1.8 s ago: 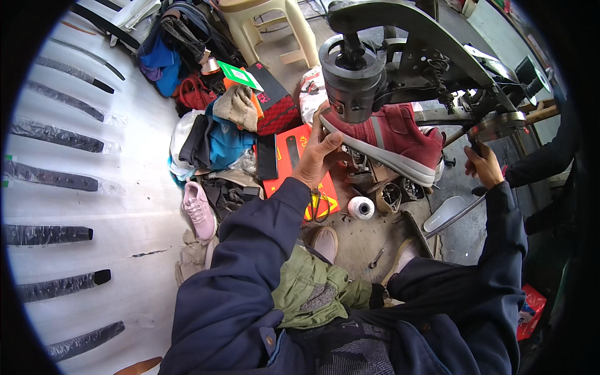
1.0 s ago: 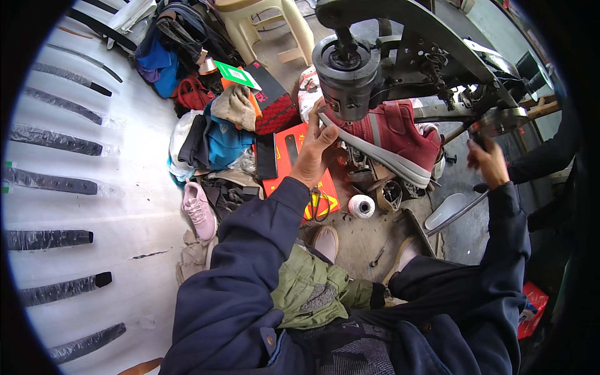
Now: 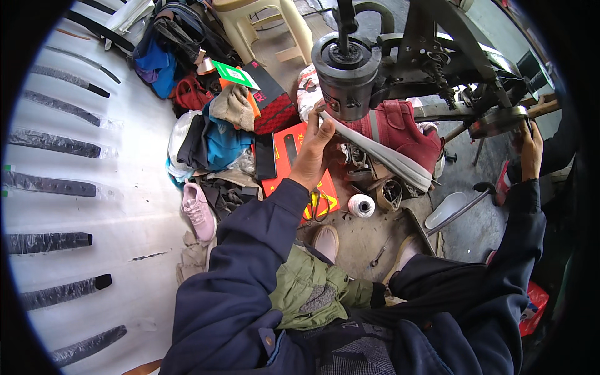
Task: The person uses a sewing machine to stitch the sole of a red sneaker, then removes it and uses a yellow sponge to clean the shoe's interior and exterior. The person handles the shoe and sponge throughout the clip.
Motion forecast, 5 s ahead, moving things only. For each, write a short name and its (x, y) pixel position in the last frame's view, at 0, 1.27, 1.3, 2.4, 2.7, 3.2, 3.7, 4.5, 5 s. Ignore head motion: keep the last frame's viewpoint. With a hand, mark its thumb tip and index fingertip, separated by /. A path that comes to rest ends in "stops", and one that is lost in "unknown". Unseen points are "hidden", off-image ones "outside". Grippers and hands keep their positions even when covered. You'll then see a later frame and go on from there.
red sneaker with grey sole: (386, 141) (388, 140) (388, 140) (385, 138) (389, 138) (389, 138) (383, 138) (380, 136) (375, 136)
left hand: (330, 122)/(329, 105) (324, 113)/(336, 113) (324, 112)/(336, 114) (331, 123)/(322, 97) (332, 135)/(325, 120) (305, 119)/(305, 110) (347, 141)/(334, 93) (332, 131)/(324, 88) (314, 113)/(325, 103)
right hand: (524, 120)/(520, 123) (513, 123)/(509, 121) (521, 120)/(517, 118) (508, 133)/(507, 132) (469, 143)/(470, 144) (511, 122)/(507, 119) (469, 145)/(469, 147) (514, 132)/(512, 132) (472, 141)/(473, 145)

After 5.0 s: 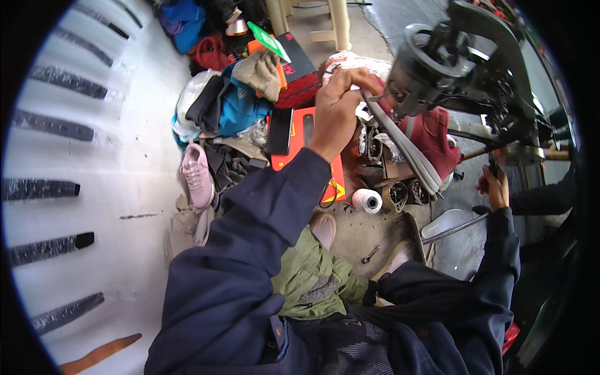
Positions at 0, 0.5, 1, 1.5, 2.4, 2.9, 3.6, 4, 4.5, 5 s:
left hand: (359, 97)/(373, 90) (377, 91)/(369, 81) (379, 92)/(379, 84) (378, 91)/(379, 83) (379, 98)/(378, 87) (385, 102)/(381, 86) (386, 106)/(382, 93) (384, 107)/(378, 91) (378, 112)/(378, 92) (389, 120)/(378, 94)
right hand: (486, 165)/(486, 169) (540, 166)/(539, 165) (521, 161)/(519, 164) (497, 169)/(496, 174) (542, 163)/(540, 163) (492, 167)/(492, 174) (528, 167)/(528, 169) (517, 162)/(515, 166) (491, 168)/(490, 173) (508, 168)/(508, 170)

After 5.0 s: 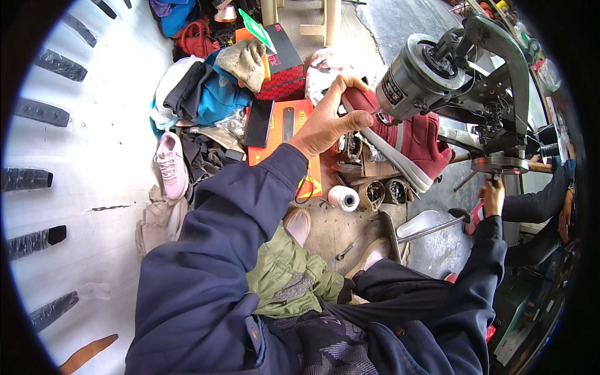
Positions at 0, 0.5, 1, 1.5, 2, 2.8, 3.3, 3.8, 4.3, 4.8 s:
red sneaker with grey sole: (401, 137) (401, 137) (400, 137) (399, 139) (404, 140) (402, 144) (401, 140) (388, 140) stops
left hand: (376, 120)/(366, 93) (373, 110)/(366, 93) (373, 110)/(366, 96) (371, 110)/(367, 97) (387, 136)/(376, 90) (386, 139)/(383, 111) (377, 132)/(371, 101) (359, 127)/(351, 98) (358, 117)/(358, 100) (357, 119)/(353, 107)
right hand: (488, 175)/(487, 177) (518, 174)/(516, 175) (499, 169)/(495, 175) (470, 175)/(469, 181) (508, 166)/(491, 154) (434, 128)/(439, 125) (456, 140)/(471, 125) (385, 205)/(383, 209) (304, 201)/(311, 187) (291, 204)/(300, 197)

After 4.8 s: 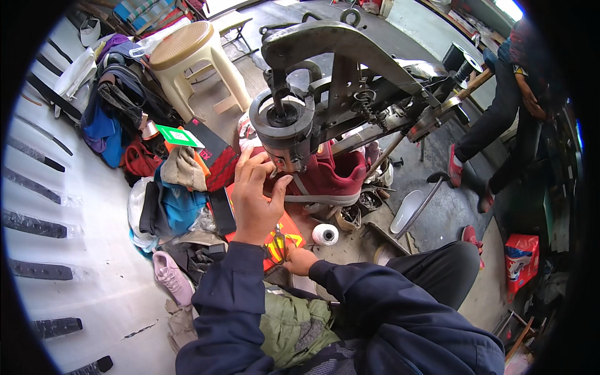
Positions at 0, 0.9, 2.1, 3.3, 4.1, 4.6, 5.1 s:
red sneaker with grey sole: (317, 178) (316, 182) (326, 180) (317, 180) (318, 170) (308, 168) (298, 226)
black-handled scissors: (282, 246) (339, 272) (321, 232) (309, 246) hidden hidden (278, 237)
left hand: (283, 177)/(274, 171) (278, 165)/(271, 164) (274, 177)/(283, 163) (267, 171)/(272, 153) (271, 153)/(281, 142) (248, 136)/(256, 133) (270, 183)/(262, 169)
right hand: (286, 263)/(290, 253) (350, 291)/(349, 268) (346, 213)/(327, 259) (316, 257)/(319, 266) (287, 252)/(292, 244) (314, 270)/(312, 259) (358, 255)/(354, 238)

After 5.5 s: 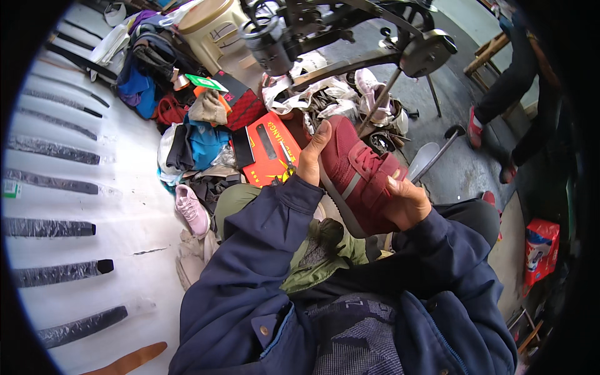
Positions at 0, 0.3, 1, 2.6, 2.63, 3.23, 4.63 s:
red sneaker with grey sole: (356, 176) (373, 179) (366, 187) (348, 171) (350, 168) (370, 161) (373, 164)
red and yellow sponge insole: hidden hidden hidden (444, 232) (443, 233) (495, 209) (422, 224)
left hand: (323, 122)/(344, 121) (345, 118)/(366, 122) (345, 129)/(356, 132) (332, 129)/(353, 138) (333, 130)/(354, 138) (334, 119)/(358, 119) (343, 121)/(370, 118)
right hand: (392, 179)/(361, 160) (399, 175)/(378, 157) (379, 179)/(370, 169) (456, 232)/(458, 218) (456, 232)/(457, 220) (498, 218)/(498, 217) (421, 243)/(416, 213)

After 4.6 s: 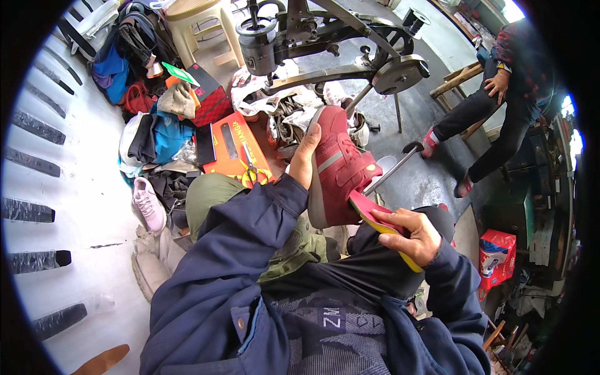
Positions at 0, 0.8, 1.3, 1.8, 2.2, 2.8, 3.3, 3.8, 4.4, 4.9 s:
red sneaker with grey sole: (337, 169) (331, 169) (343, 182) (333, 175) (341, 183) (336, 184) (337, 186) (337, 189) (325, 187) (325, 190)
red and yellow sponge insole: (382, 225) (368, 220) (365, 225) (351, 219) (360, 219) (345, 218) (348, 224) (336, 226) (326, 223) (333, 218)
left hand: (315, 126)/(338, 126) (314, 123)/(343, 130) (328, 138)/(351, 141) (321, 131)/(340, 131) (329, 141)/(348, 141) (327, 140)/(346, 145) (327, 140)/(349, 153) (336, 145)/(349, 147) (315, 138)/(336, 142) (314, 138)/(337, 150)
right hand: (383, 242)/(376, 216) (377, 250)/(376, 229) (353, 222)/(353, 215) (346, 208)/(346, 199) (353, 212)/(352, 201) (344, 217)/(346, 196) (346, 204)/(342, 194) (330, 202)/(331, 186) (325, 197)/(323, 181) (335, 228)/(330, 212)

